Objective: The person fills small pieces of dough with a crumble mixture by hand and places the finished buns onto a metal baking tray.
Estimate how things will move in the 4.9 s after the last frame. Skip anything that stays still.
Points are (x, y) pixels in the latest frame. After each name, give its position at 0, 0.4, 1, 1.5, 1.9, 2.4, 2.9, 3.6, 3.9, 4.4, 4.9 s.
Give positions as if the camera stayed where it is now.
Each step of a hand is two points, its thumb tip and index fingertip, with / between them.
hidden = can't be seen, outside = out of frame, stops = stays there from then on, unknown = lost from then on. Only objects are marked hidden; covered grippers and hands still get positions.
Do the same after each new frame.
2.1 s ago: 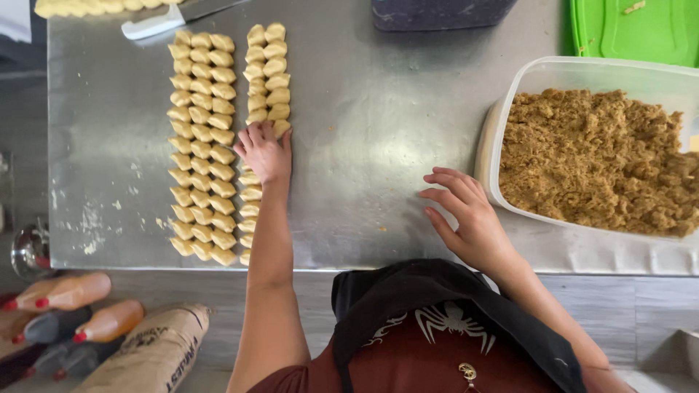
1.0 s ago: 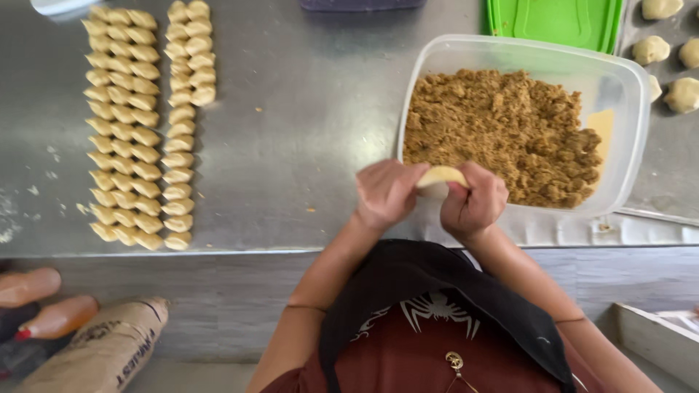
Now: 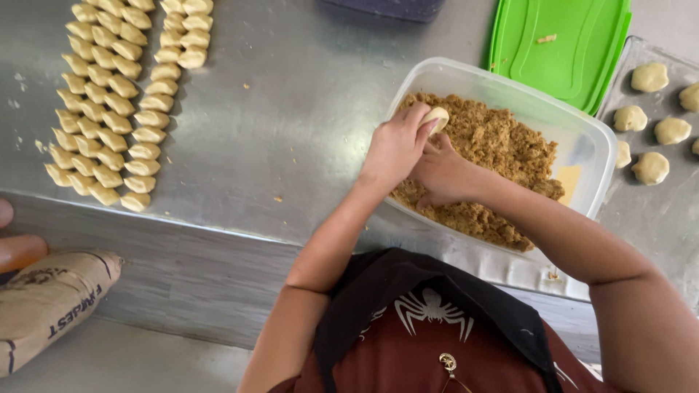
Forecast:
pale dough piece: (436, 118) (438, 119) (432, 116) (428, 111) (427, 109) (430, 112) (430, 111) (440, 138) (435, 129) (421, 121) (423, 121)
portion of brown crumble filling: hidden hidden hidden hidden hidden hidden (447, 151) (447, 140) (436, 130) (423, 122) (425, 122)
left hand: (435, 121)/(426, 115) (436, 122)/(425, 120) (430, 118)/(420, 112) (427, 113)/(415, 110) (426, 111)/(414, 108) (428, 110)/(420, 100) (426, 102)/(427, 95) (440, 131)/(450, 123) (429, 118)/(440, 113) (419, 113)/(423, 96) (417, 110)/(426, 100)
right hand: (419, 207)/(401, 169) (403, 203)/(403, 171) (397, 201)/(403, 174) (407, 200)/(403, 174) (410, 201)/(414, 181) (428, 202)/(428, 186) (465, 151)/(445, 158) (441, 132)/(458, 121) (450, 130)/(447, 116) (461, 137)/(456, 129) (438, 177)/(427, 164)

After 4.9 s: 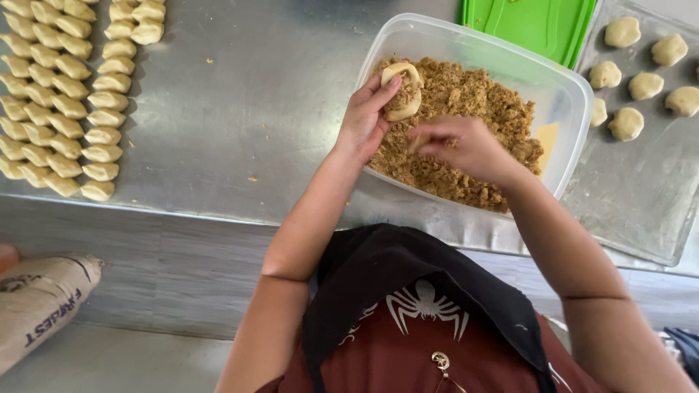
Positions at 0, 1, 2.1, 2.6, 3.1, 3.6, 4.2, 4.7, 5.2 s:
pale dough piece: (402, 91) (420, 101) (443, 128) (428, 146) (428, 144) (405, 146) (325, 159) (316, 164) (300, 160)
portion of brown crumble filling: (404, 92) hidden (441, 132) hidden hidden hidden hidden hidden hidden
left hand: (395, 79)/(403, 67) (423, 98)/(435, 76) (443, 152)/(455, 96) (422, 162)/(430, 137) (416, 165)/(426, 137) (395, 162)/(398, 140) (320, 166)/(323, 149) (312, 160)/(314, 153) (303, 172)/(299, 144)
right hand: (421, 150)/(409, 137) (431, 98)/(421, 78) (445, 158)/(451, 104) (437, 163)/(440, 135) (435, 154)/(442, 126) (416, 160)/(417, 142) (336, 179)/(324, 155) (324, 167)/(322, 163) (314, 176)/(299, 154)

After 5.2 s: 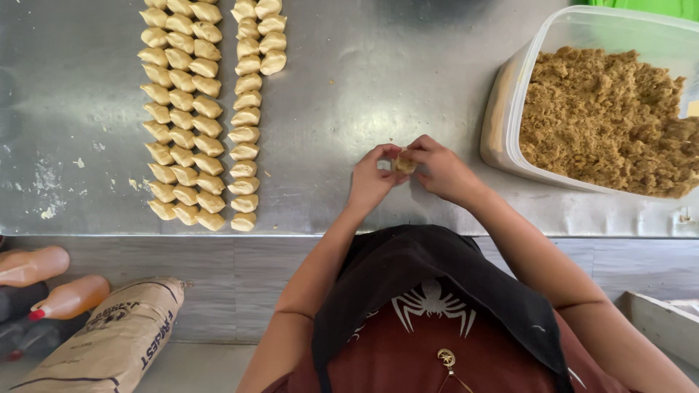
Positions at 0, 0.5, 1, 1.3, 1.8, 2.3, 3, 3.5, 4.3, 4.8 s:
pale dough piece: (403, 162) (407, 165) (409, 161) (408, 162) (406, 159) (402, 153) outside (658, 129) hidden hidden
left hand: (406, 173)/(399, 146) (406, 173)/(402, 156) (409, 167)/(406, 159) (406, 173)/(401, 164) (410, 166)/(400, 150) (394, 156)/(393, 141) (509, 159)/(514, 150) (529, 135)/(532, 121) (269, 137)/(258, 125) (255, 82)/(245, 73)
right hand: (418, 176)/(402, 156) (412, 176)/(406, 151) (419, 164)/(412, 155) (418, 163)/(414, 158) (417, 173)/(409, 162) (412, 182)/(400, 158) outside (659, 119)/(686, 106) (694, 127)/(698, 116) (527, 159)/(523, 159)

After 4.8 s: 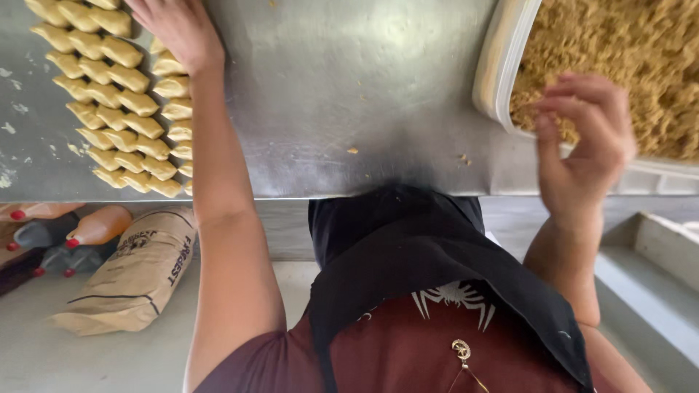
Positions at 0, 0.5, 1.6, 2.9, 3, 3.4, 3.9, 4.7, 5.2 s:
pale dough piece: hidden hidden (529, 57) outside outside (570, 24) (572, 27) (568, 28) (561, 23)
right hand: (540, 105)/(535, 105) (553, 104)/(550, 99) (593, 51)/(599, 28) outside outside (626, 120)/(627, 36) (597, 138)/(597, 66) (638, 124)/(616, 93) (628, 135)/(629, 82)

